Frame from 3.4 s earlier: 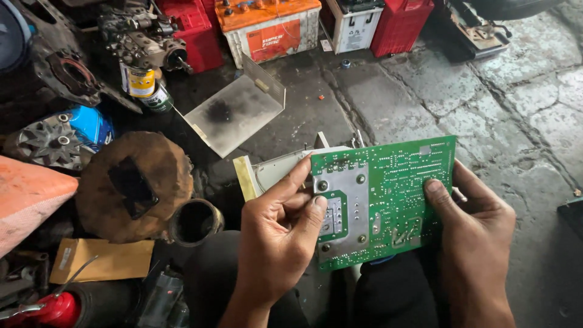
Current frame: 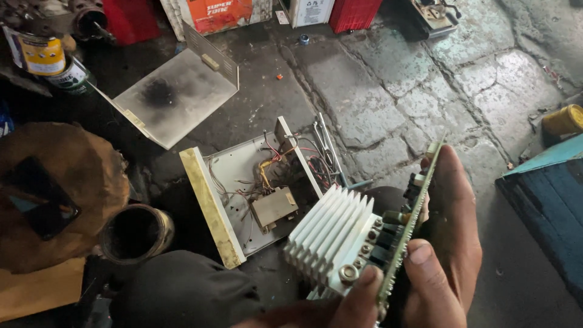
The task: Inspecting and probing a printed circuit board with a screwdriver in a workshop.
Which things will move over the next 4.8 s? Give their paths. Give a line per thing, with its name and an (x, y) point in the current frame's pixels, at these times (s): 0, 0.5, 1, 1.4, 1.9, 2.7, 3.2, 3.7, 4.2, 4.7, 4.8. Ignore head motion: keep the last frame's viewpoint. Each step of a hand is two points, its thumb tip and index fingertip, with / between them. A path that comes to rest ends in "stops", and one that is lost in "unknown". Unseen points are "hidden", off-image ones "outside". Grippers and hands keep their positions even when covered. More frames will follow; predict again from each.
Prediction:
green circuit board with heat sinks: (401, 235) (403, 233) (374, 235) (355, 233) (397, 227) (363, 251) (376, 263) (326, 241) (342, 289) (329, 276) (329, 274)
right hand: (414, 227)/(453, 152) (411, 222)/(449, 149) (407, 215)/(433, 153) (428, 188)/(432, 152) (460, 229)/(482, 197) (446, 307)/(449, 302) outside (412, 268)/(407, 264) (498, 241)/(392, 198) (422, 211)/(368, 192) (421, 209)/(367, 193)

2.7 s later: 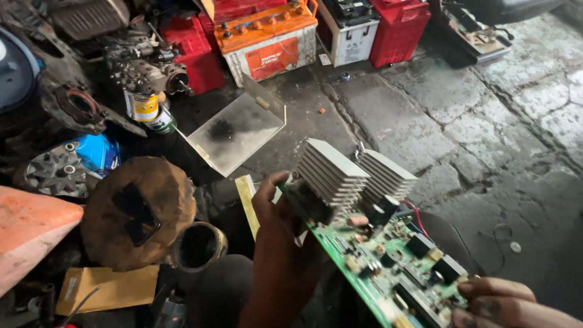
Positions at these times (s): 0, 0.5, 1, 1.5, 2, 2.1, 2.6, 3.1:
green circuit board with heat sinks: (373, 248) (377, 252) (351, 247) (342, 268) (337, 262) (338, 261) (284, 240) (177, 207)
small thin screwdriver: hidden hidden hidden hidden hidden hidden (428, 228) (444, 209)
left hand: (331, 228)/(284, 177) (344, 249)/(296, 172) (295, 219)/(272, 164) (320, 258)/(284, 166) (290, 255)/(291, 163) (290, 254)/(293, 163) (250, 210)/(230, 180) (109, 227)/(119, 206)
right hand: (468, 313)/(470, 308) (412, 324)/(429, 320) (454, 288)/(448, 284) (483, 231)/(395, 199) (423, 210)/(378, 196) (422, 209)/(378, 197) (451, 196)/(429, 176) (464, 214)/(458, 200)

